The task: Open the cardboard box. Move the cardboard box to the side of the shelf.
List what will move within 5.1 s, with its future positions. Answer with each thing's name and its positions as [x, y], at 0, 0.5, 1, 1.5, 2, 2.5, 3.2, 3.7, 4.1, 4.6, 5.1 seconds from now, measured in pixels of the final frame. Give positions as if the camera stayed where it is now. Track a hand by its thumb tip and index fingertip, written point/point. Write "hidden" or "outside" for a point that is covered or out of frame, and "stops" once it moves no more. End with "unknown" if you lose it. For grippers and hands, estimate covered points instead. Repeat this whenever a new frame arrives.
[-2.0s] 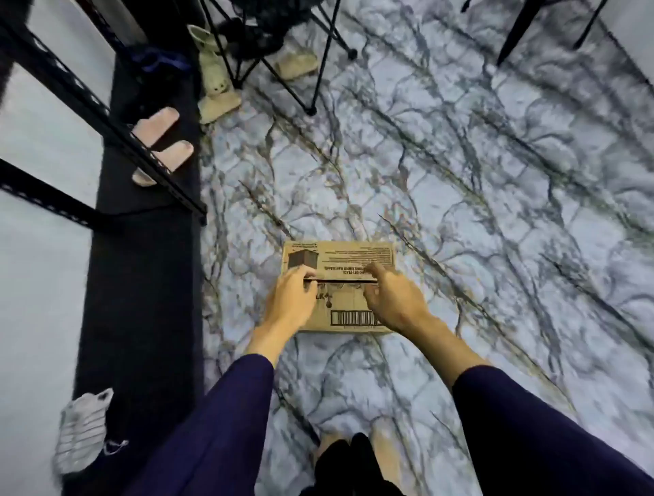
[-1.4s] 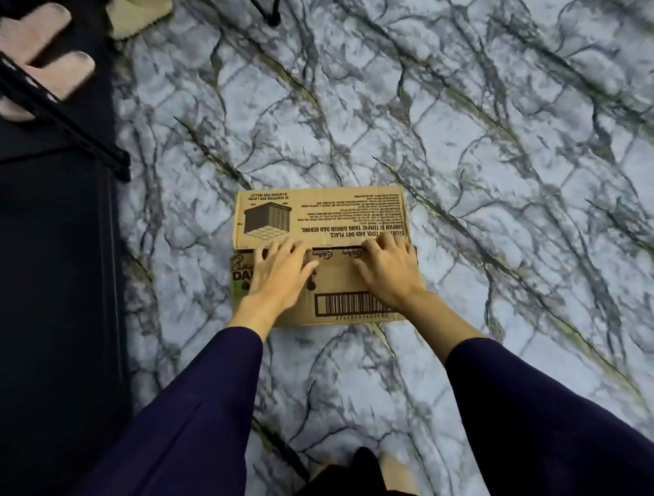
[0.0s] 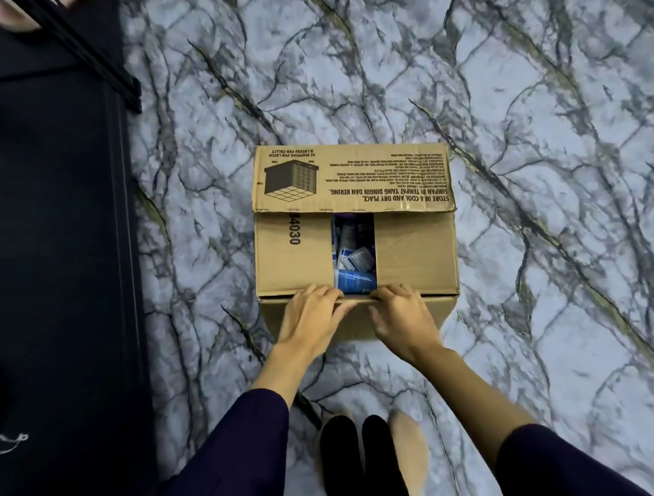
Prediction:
cardboard box: [356, 240] [355, 240] [354, 217] [354, 223] [335, 226] [354, 225] [351, 228] [361, 216] hidden hidden hidden
left hand: [353, 299]/[341, 289] [308, 332]/[298, 302] [334, 266]/[304, 228] [311, 247]/[302, 206] [252, 270]/[233, 250] [258, 286]/[248, 251] [266, 228]/[250, 221] [246, 209]/[234, 212] unknown
right hand: [374, 303]/[371, 295] [364, 244]/[363, 216] [355, 170]/[347, 128] [363, 225]/[357, 184] [334, 274]/[336, 243] [389, 249]/[420, 212] [439, 226]/[447, 220] [480, 215]/[480, 212] unknown

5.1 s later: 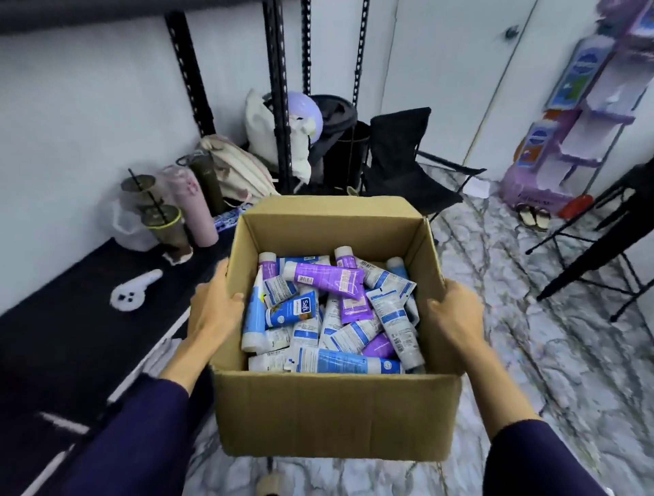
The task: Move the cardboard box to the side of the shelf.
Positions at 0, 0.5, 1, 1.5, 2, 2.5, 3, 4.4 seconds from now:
cardboard box: [337, 319] [187, 468] outside outside outside outside outside outside
left hand: [239, 291]/[230, 257] [28, 481]/outside outside outside [53, 475]/[64, 420] outside/[142, 468] [213, 495]/[223, 468] outside/[211, 482]
right hand: [434, 301]/[433, 296] [311, 367]/[312, 364] [278, 436]/[281, 427] [321, 485]/[323, 466] outside outside outside outside

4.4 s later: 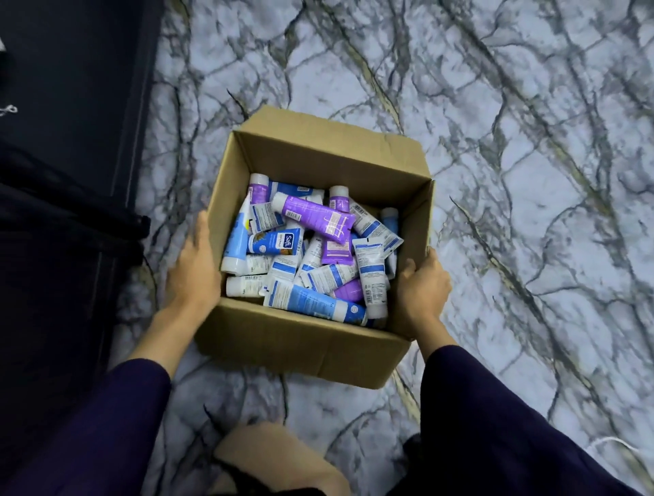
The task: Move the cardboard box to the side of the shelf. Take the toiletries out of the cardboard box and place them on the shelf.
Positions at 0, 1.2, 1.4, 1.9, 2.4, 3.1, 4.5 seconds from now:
cardboard box: [317, 251] [272, 313] stops
purple tube: [314, 217] [314, 217] [314, 217] [294, 256] [278, 248] hidden hidden
white tube with blue band: [372, 276] [372, 276] [372, 276] [341, 287] [339, 268] hidden hidden
left hand: [203, 260]/[197, 210] [198, 333]/[179, 303] [241, 310]/[232, 283] [277, 275]/[293, 235] [269, 282]/[268, 241] unknown
right hand: [414, 260]/[422, 253] [387, 286]/[389, 265] [360, 282]/[359, 264] [335, 310]/[339, 274] [317, 292]/[335, 252] unknown

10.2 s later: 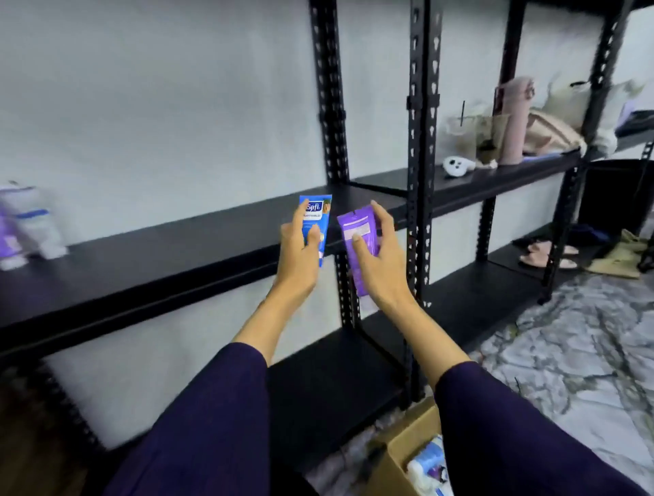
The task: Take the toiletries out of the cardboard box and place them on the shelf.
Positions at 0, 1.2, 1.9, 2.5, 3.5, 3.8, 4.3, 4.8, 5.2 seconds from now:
blue Safi tube: [314, 225] [68, 222] [80, 209] stops
purple tube: [360, 245] [122, 204] [116, 195] [113, 190] stops
light blue tube: [427, 445] [427, 445] [427, 445] [427, 445] [427, 445] [427, 445] [437, 450] [440, 422] [421, 313]
white tube with blue band: [466, 460] [466, 460] [466, 460] [466, 460] [466, 460] [466, 460] [460, 463] [471, 439] [456, 324]
left hand: [310, 228]/[304, 200] [96, 251]/[59, 197] [102, 237]/[74, 192] [124, 197]/[129, 189] [463, 392]/[462, 393] [446, 441]/[445, 434] [438, 471]/[442, 440] [442, 441]/[445, 411] [432, 326]/[424, 297]
right hand: [358, 236]/[370, 203] [136, 238]/[141, 172] [125, 222]/[131, 172] [191, 208]/[196, 199] [493, 412]/[494, 407] [484, 463]/[483, 457] [456, 467]/[463, 447] [465, 450]/[475, 428] [447, 336]/[463, 312]

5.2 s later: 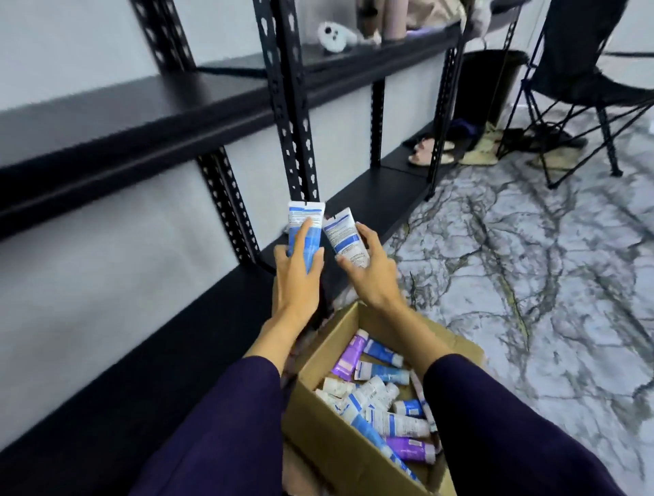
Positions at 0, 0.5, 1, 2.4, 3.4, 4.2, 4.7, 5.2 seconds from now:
light blue tube: [305, 235] outside outside outside outside hidden hidden hidden
white tube with blue band: [346, 240] outside outside outside outside hidden hidden hidden
left hand: [320, 248]/[306, 214] outside outside outside outside [362, 256]/[361, 257] [361, 344]/[360, 352] [346, 383]/[349, 381]
right hand: [339, 256]/[354, 225] outside outside outside outside [384, 259]/[386, 265] [394, 350]/[393, 352] [362, 400]/[357, 378]

